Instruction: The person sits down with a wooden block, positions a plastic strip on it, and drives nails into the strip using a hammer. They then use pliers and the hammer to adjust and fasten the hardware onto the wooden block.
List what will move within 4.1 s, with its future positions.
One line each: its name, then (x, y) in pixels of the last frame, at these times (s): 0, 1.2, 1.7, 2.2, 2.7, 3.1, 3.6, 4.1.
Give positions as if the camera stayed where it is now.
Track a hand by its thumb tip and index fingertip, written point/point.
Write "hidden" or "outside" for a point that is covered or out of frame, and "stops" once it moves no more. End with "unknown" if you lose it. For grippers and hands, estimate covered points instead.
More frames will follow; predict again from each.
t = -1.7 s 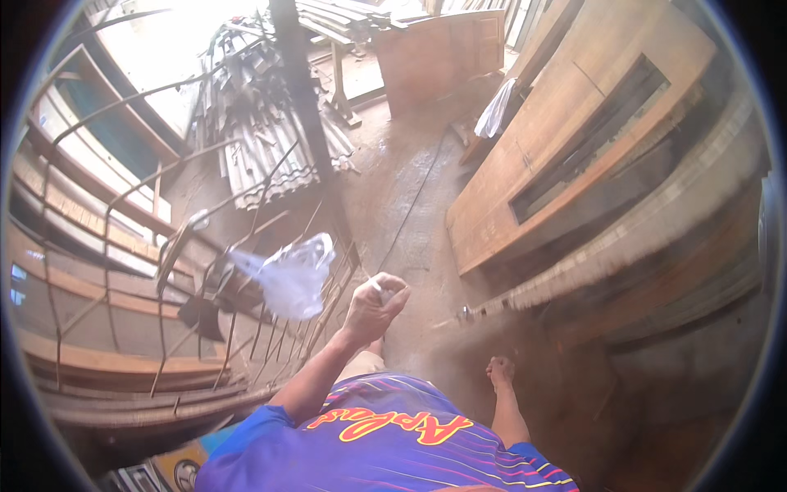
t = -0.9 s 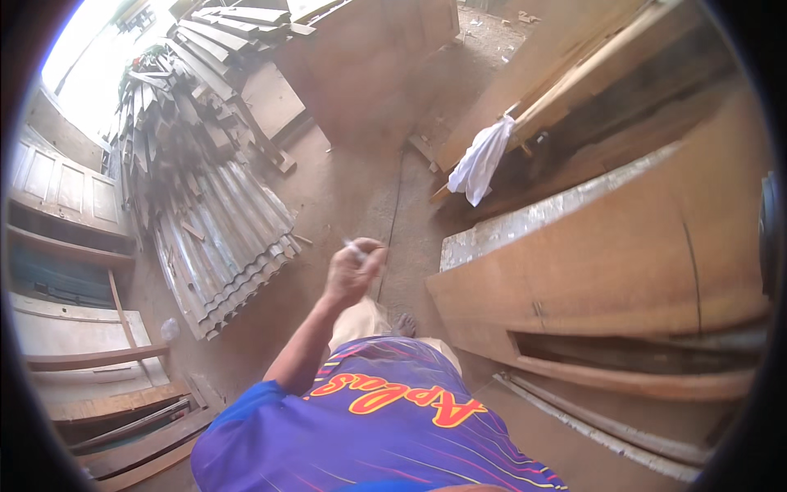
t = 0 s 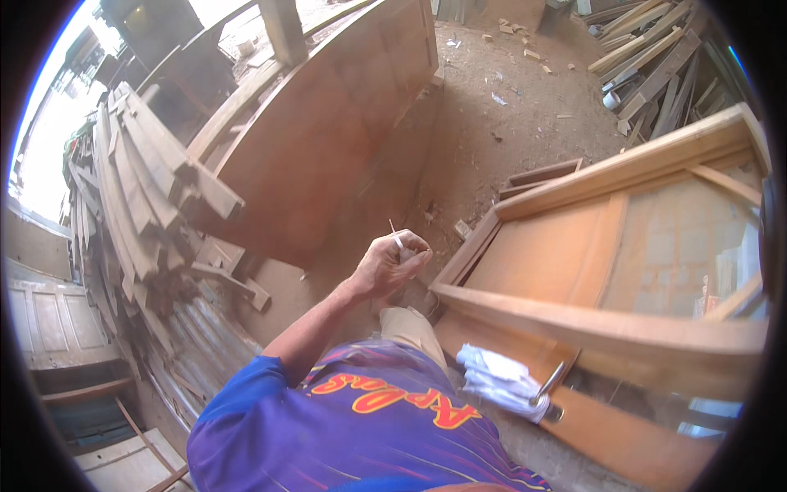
small white glue bottle: (400, 245) (475, 15) (482, 0) outside outside outside outside outside
left hand: (424, 254)/(422, 256) (483, 16)/(481, 19) outside/(489, 2) outside outside outside outside outside
right hand: (455, 368)/(451, 373) (523, 145)/(521, 150) (543, 74)/(542, 76) (524, 49)/(524, 53) (488, 22)/(490, 25) outside outside outside

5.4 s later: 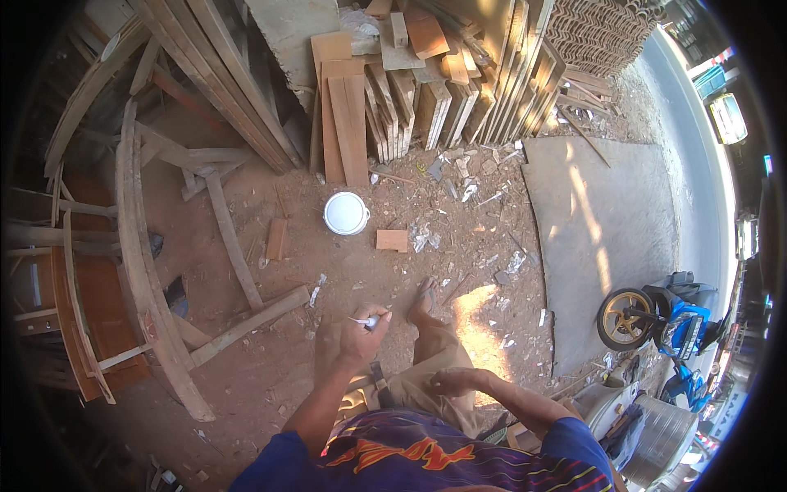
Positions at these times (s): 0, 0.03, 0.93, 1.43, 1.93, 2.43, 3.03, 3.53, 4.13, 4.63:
small white glue bottle: (370, 322) (376, 319) (309, 270) (375, 244) (380, 246) (382, 253) (375, 258) (310, 292) (353, 262) (345, 264)
claw hammer: hidden hidden outside outside outside outside (433, 7) (460, 18) (445, 262) (425, 259)
dark metal pliers: hidden hidden hidden hidden hidden hidden (469, 47) (491, 32) (457, 254) (436, 251)
left hand: (389, 318)/(383, 315) (394, 314)/(389, 310) (325, 271)/(322, 271) (384, 245)/(380, 250) (387, 246)/(383, 252) (388, 249)/(386, 254) (382, 254)/(379, 261) (323, 289)/(321, 292) (362, 259)/(360, 261) (352, 264)/(350, 265)
right hand: (430, 383)/(430, 382) (436, 373)/(436, 370) (448, 25)/(454, 11) (426, 21)/(431, 0) (427, 18)/(428, 0) (429, 20)/(434, 3) (425, 21)/(433, 5) (458, 16)/(467, 14) (441, 245)/(447, 247) (423, 247)/(433, 247)

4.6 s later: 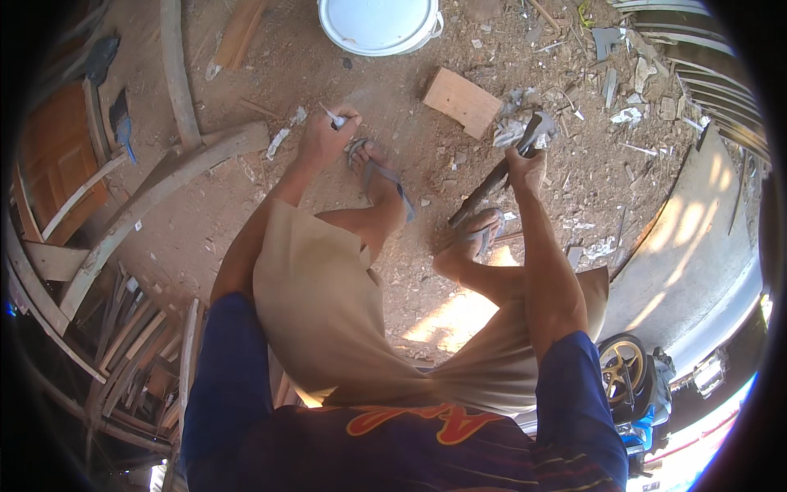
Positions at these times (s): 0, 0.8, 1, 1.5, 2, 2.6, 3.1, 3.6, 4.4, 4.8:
small white glue bottle: (337, 122) (364, 127) (366, 130) (368, 122) (369, 117) (369, 117) (369, 117) (369, 117) (369, 117) hidden
claw hammer: (500, 172) (500, 153) stops
notched wooden block: (461, 101) (461, 101) (461, 101) (461, 101) (461, 101) (461, 101) (461, 101) (461, 101) (451, 96) (471, 88)
white plastic handle strip: hidden hidden hidden hidden hidden hidden hidden (322, 67) (325, 59) outside
left hand: (357, 119)/(353, 117) (386, 123)/(388, 123) (387, 129)/(389, 126) (376, 122)/(373, 110) (361, 130)/(354, 106) (291, 35)/(283, 20) outside (319, 41)/(327, 43) (317, 39)/(316, 34) outside
right hand: (508, 146)/(523, 153) (396, 131)/(393, 121) (398, 135)/(394, 127) (467, 102)/(468, 101) (598, 246)/(601, 247) (459, 309)/(453, 309) (466, 304)/(461, 304) (527, 272)/(522, 275) (445, 122)/(468, 76) (470, 90)/(485, 87)

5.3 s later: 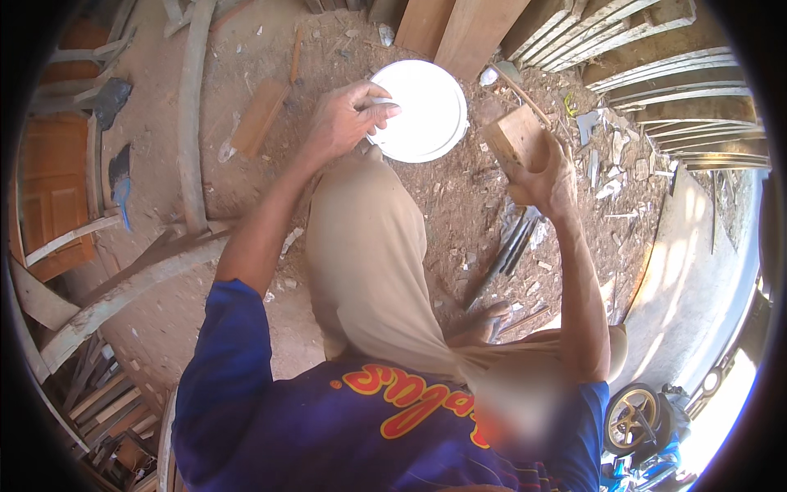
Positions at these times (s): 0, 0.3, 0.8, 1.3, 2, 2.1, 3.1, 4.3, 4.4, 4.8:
claw hammer: (507, 252) (507, 252) (507, 252) (507, 252) (507, 252) (507, 252) (507, 252) (501, 253) (504, 253) (531, 229)
notched wooden block: (519, 144) (466, 113) (431, 108) (426, 95) (437, 110) (432, 109) (429, 95) (437, 109) stops
white plastic handle strip: (380, 101) (401, 114) (403, 110) (388, 104) (413, 106) (410, 107) (420, 108) (415, 107) (423, 107) (424, 107)
left hand: (394, 111)/(386, 103) (394, 122)/(385, 113) (396, 118)/(380, 103) (400, 109)/(394, 100) (407, 95)/(404, 89) (406, 96)/(403, 90) (412, 103)/(409, 98) (407, 107)/(407, 101) (414, 107)/(416, 101) (418, 108)/(415, 104)
right hand: (509, 164)/(545, 135) (469, 143)/(498, 90) (458, 94)/(465, 66) (422, 108)/(421, 106) (492, 141)/(512, 136) (477, 148)/(502, 137) (430, 120)/(434, 110) (514, 210)/(529, 217) (500, 242)/(518, 248) (531, 222)/(533, 227)

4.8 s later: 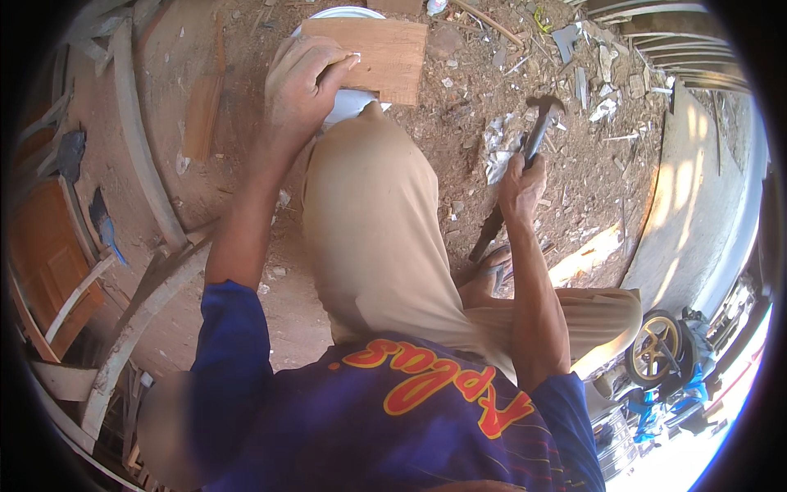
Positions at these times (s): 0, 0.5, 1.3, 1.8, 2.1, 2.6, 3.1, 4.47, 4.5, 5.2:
claw hammer: (520, 170) (438, 110) (458, 104) (477, 116) (466, 127) (465, 128) (461, 127) (474, 172) stops
notched wooden block: (369, 58) (364, 59) (377, 55) (367, 57) (377, 54) (373, 54) (378, 56) (388, 59) stops
white plastic handle strip: (354, 58) (356, 58) (359, 58) (342, 61) (350, 60) (349, 55) (333, 55) (335, 67) (336, 67) (314, 60)
left hand: (348, 60)/(342, 57) (354, 61)/(343, 53) (365, 66)/(354, 58) (354, 64)/(344, 51) (362, 63)/(347, 50) (355, 60)/(347, 49) (346, 52)/(343, 49) (338, 76)/(331, 60) (338, 76)/(331, 60) (304, 70)/(302, 68)
right hand: (520, 159)/(524, 165) (446, 152)/(453, 96) (457, 151)/(473, 93) (472, 153)/(487, 113) (467, 156)/(480, 117) (464, 157)/(476, 117) (462, 159)/(473, 117) (464, 108)/(473, 106) (449, 94)/(458, 91) (315, 68)/(312, 83)

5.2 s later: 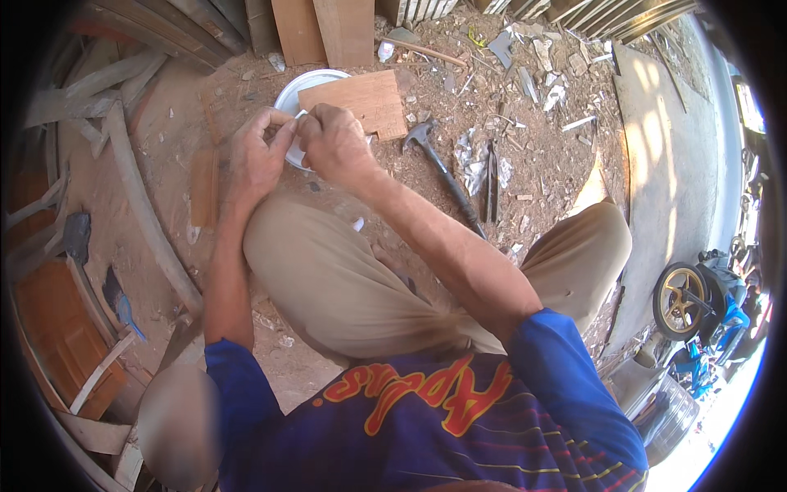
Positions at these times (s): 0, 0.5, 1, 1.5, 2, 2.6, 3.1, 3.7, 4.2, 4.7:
notched wooden block: (360, 103) (360, 103) (360, 103) (360, 103) (360, 103) (360, 103) (352, 106) (307, 143) (318, 135) (323, 125)
white plastic handle strip: (299, 117) (295, 112) (286, 106) (285, 103) (264, 90) (279, 105) (308, 110) (258, 140) (279, 142) (292, 131)
white plastic handle strip: hidden hidden hidden hidden hidden (371, 144) (371, 144) (382, 123) (379, 74) (339, 62)
left hand: (293, 127)/(290, 126) (291, 119)/(290, 110) (281, 113)/(280, 106) (275, 114)/(275, 103) (263, 99)/(260, 97) (281, 100)/(278, 91) (326, 145)/(310, 78) (272, 170)/(277, 107) (286, 167)/(281, 103) (299, 158)/(290, 94)
right hand: (302, 122)/(301, 136) (307, 118)/(315, 114) (295, 124)/(306, 122) (290, 116)/(283, 133) (285, 145)/(275, 153) (435, 101)/(430, 100) (413, 102)/(398, 110) (395, 119)/(389, 134) (403, 84)/(388, 88) (360, 75)/(366, 89)

